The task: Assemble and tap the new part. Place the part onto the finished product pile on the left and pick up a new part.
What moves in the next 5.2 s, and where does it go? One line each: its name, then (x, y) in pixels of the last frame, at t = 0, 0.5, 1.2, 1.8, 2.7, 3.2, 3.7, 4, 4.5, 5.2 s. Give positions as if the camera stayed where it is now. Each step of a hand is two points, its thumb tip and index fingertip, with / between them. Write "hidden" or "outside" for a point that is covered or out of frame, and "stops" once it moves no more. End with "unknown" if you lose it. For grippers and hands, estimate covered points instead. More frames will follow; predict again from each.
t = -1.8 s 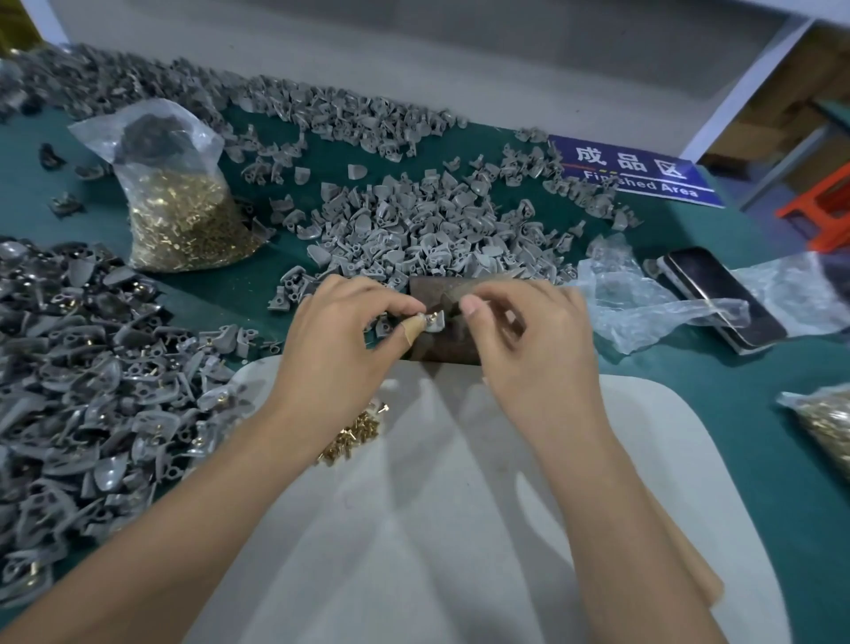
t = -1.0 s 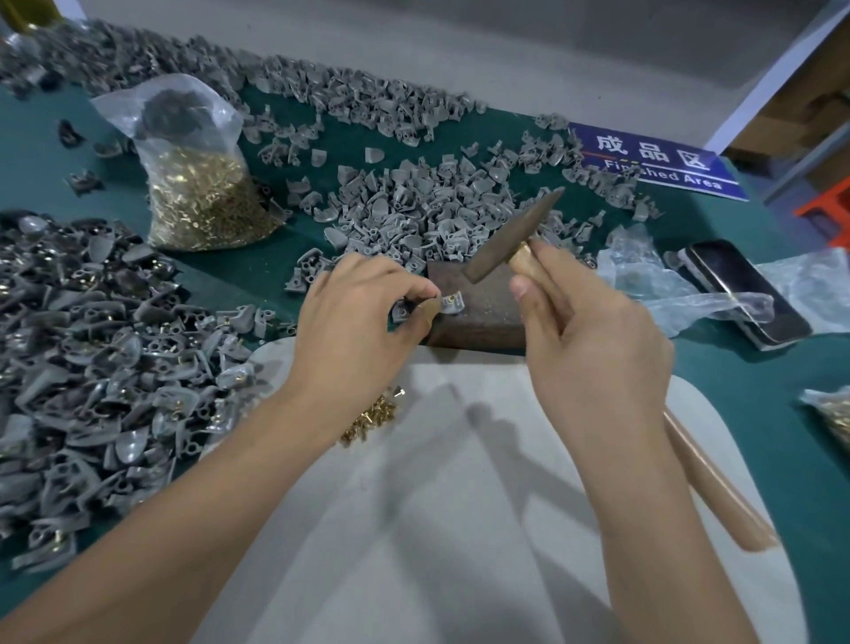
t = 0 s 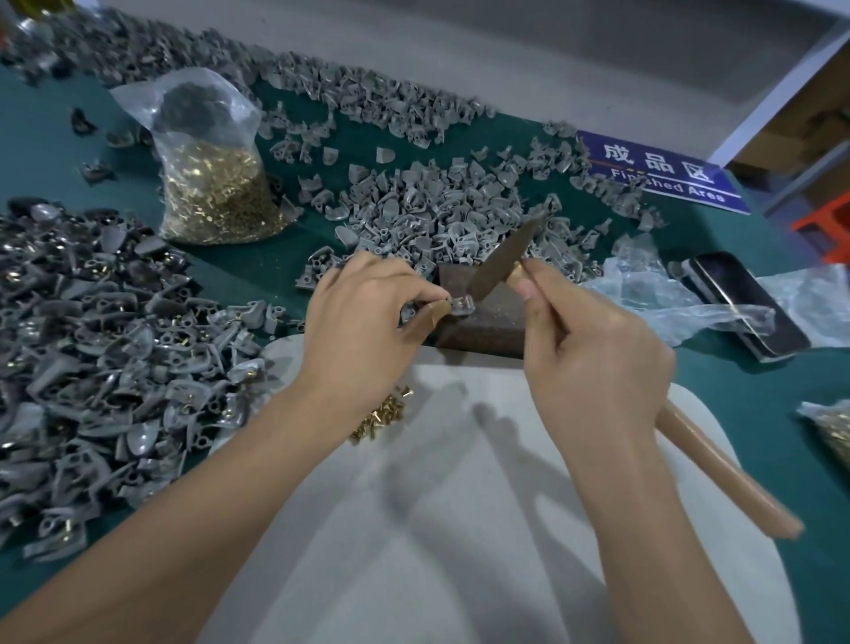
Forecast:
hammer with wooden handle: (671, 422) (671, 424) (680, 468) (596, 403) stops
small gray plastic part: (461, 305) (459, 305) (460, 306) (384, 317) (230, 330) hidden hidden hidden hidden hidden
tiny brass rivet: hidden hidden hidden hidden hidden hidden hidden hidden (417, 388) (430, 346)
left hand: (449, 304)/(448, 292) (449, 301)/(447, 292) (445, 299)/(445, 296) (361, 322)/(372, 320) (97, 355)/(109, 373) (320, 387)/(319, 405) (385, 280)/(391, 277) (419, 308)/(425, 279) (391, 305)/(429, 277) (412, 318)/(420, 293)
right hand: (537, 278)/(528, 256) (538, 276)/(529, 254) (547, 292)/(550, 307) (388, 318)/(394, 295) (229, 307)/(224, 315) (408, 374)/(392, 365) (403, 378)/(379, 366) (411, 391)/(388, 380) (425, 393)/(422, 390) (441, 353)/(437, 349)

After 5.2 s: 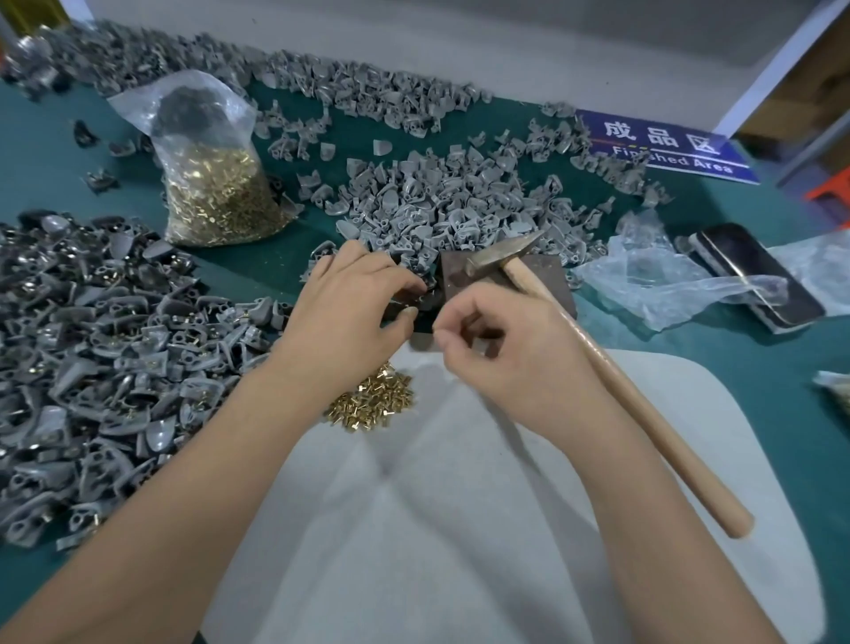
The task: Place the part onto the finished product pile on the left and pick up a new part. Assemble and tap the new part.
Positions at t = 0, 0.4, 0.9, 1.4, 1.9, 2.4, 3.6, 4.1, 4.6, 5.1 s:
hammer with wooden handle: (619, 382) (619, 382) (619, 382) (619, 382) (619, 382) (619, 382) (619, 382) (619, 382) (722, 487) (769, 433)
small gray plastic part: (421, 299) (446, 269) (473, 297) (466, 294) (467, 296) (468, 297) (468, 296) (466, 296) (467, 286) (471, 287)
tiny brass rivet: (434, 333) (502, 264) (496, 269) (466, 284) (467, 287) (468, 286) (468, 288) hidden hidden hidden
left hand: (415, 307)/(423, 282) (428, 276)/(441, 259) (459, 291)/(462, 281) (461, 293)/(465, 284) (458, 294)/(467, 287) (458, 293)/(467, 287) (460, 294)/(461, 287) (452, 295)/(456, 286) (449, 280)/(451, 278) (450, 290)/(456, 282)
right hand: (446, 340)/(441, 336) (512, 272)/(506, 257) (498, 274)/(498, 269) (471, 285)/(469, 283) (477, 283)/(470, 283) (474, 287)/(470, 285) (483, 275)/(473, 292) (486, 271)/(475, 291) (523, 280)/(536, 267) (588, 242)/(593, 210)

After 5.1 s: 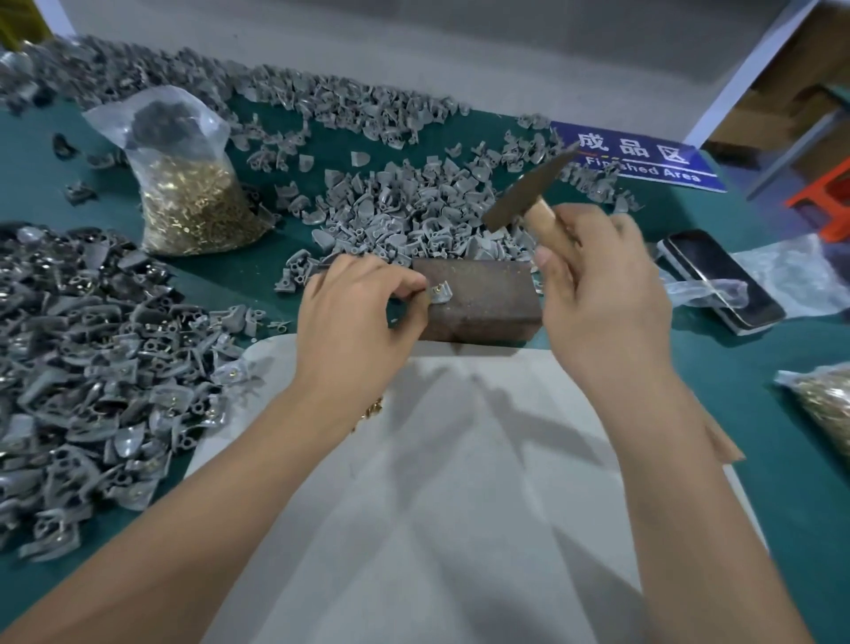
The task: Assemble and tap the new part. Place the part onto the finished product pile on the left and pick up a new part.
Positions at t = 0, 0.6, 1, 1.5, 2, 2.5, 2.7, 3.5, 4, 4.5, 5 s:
hammer with wooden handle: (704, 425) (657, 398) (639, 395) (653, 397) (643, 390) (672, 406) (649, 416) (646, 411) (581, 362) stops
small gray plastic part: (440, 292) (440, 295) (441, 296) (441, 294) (435, 297) (437, 297) (437, 295) (438, 297) (386, 316) (136, 351) (207, 325)
left hand: (419, 295)/(426, 287) (422, 293)/(426, 285) (422, 289)/(427, 286) (426, 287)/(428, 285) (417, 290)/(425, 284) (420, 286)/(422, 284) (420, 285)/(423, 283) (421, 290)/(423, 288) (361, 315)/(365, 319) (114, 366)/(113, 351) (92, 361)/(111, 354)
right hand: (548, 248)/(552, 217) (520, 247)/(520, 224) (503, 256)/(498, 245) (512, 260)/(509, 244) (494, 269)/(493, 257) (510, 281)/(511, 270) (517, 269)/(519, 250) (511, 283)/(511, 267) (446, 290)/(449, 274) (148, 344)/(127, 325) (206, 313)/(204, 306)

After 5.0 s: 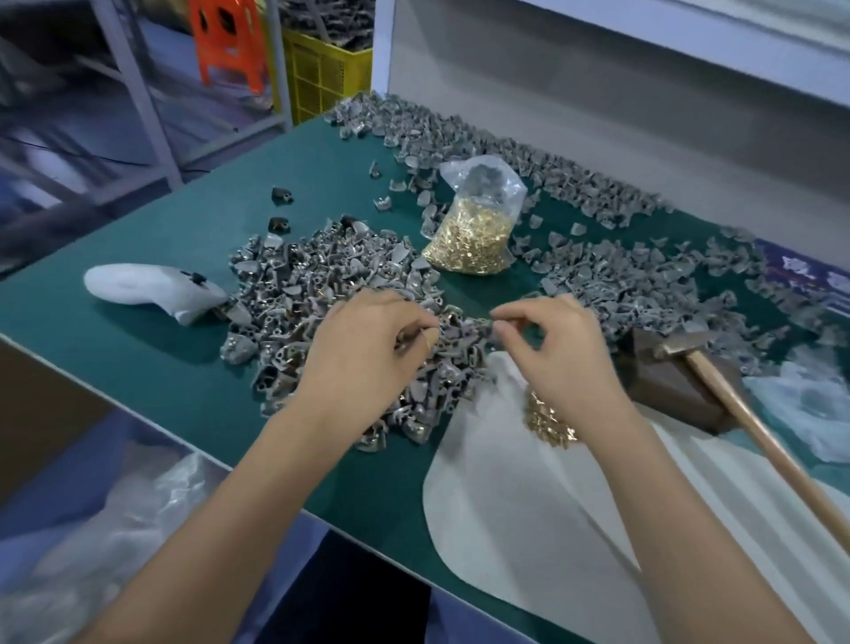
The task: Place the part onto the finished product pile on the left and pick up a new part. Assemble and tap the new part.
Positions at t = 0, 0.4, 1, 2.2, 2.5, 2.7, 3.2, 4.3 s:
small gray plastic part: hidden hidden (595, 357) (630, 342) (641, 334) (654, 356) (658, 371) (655, 363)
tiny brass rivet: hidden hidden hidden (597, 409) (696, 351) (726, 339) (744, 341) (672, 352)
left hand: (433, 329)/(439, 328) (594, 355)/(598, 352) (605, 363)/(602, 348) (623, 332)/(629, 329) (623, 341)/(627, 331) (636, 355)/(646, 349) (640, 369)/(651, 366) (641, 356)/(643, 354)
right hand: (496, 320)/(489, 314) (659, 365)/(648, 362) (632, 378)/(624, 374) (600, 410)/(606, 417) (704, 361)/(696, 345) (739, 350)/(724, 337) (750, 350)/(745, 345) (682, 356)/(678, 356)

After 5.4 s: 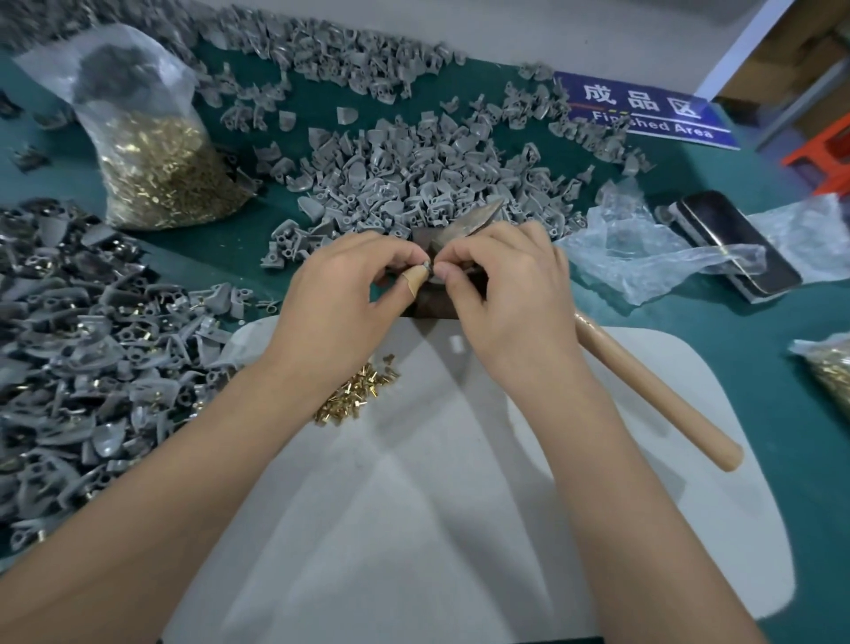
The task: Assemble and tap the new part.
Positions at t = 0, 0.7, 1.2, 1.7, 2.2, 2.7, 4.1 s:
hammer with wooden handle: (600, 345) (600, 345) (600, 345) (600, 345) (600, 345) (600, 345) (723, 359)
small gray plastic part: (432, 272) (430, 270) (431, 274) (434, 276) (435, 278) (436, 275) (452, 265)
left hand: (421, 272)/(427, 266) (420, 272)/(425, 268) (412, 275)/(424, 258) (423, 270)/(428, 262) (425, 276)/(430, 264) (426, 271)/(429, 268) (447, 243)/(438, 250)
right hand: (440, 260)/(437, 263) (439, 257)/(432, 262) (440, 243)/(429, 260) (446, 257)/(431, 263) (447, 264)/(442, 270) (446, 260)/(440, 276) (573, 222)/(573, 179)

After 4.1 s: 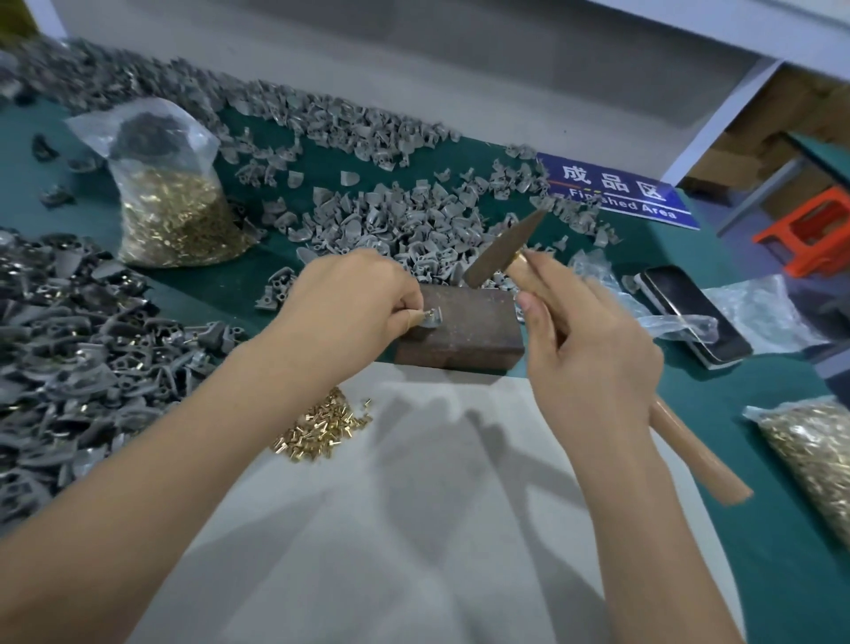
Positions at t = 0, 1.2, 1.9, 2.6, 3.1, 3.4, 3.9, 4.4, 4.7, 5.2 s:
hammer with wooden handle: (661, 418) (630, 407) (637, 419) (661, 403) (651, 406) (647, 419) (645, 417) (667, 478) (627, 462) (554, 407)
small gray plastic part: (430, 317) (434, 319) (437, 316) (434, 317) (434, 318) (435, 317) (435, 317) (435, 319) (435, 318) (360, 341)
left hand: (427, 298)/(419, 303) (425, 307)/(428, 300) (427, 313)/(427, 305) (426, 313)/(428, 305) (424, 313)/(426, 305) (425, 311)/(426, 306) (425, 311)/(427, 305) (429, 305)/(428, 300) (429, 303)/(428, 298) (340, 339)/(343, 339)
right hand: (536, 288)/(537, 252) (497, 307)/(485, 268) (521, 296)/(517, 254) (522, 307)/(511, 268) (512, 308)/(500, 269) (521, 301)/(516, 259) (522, 299)/(517, 257) (520, 319)/(527, 282) (498, 319)/(494, 292) (370, 332)/(366, 330)

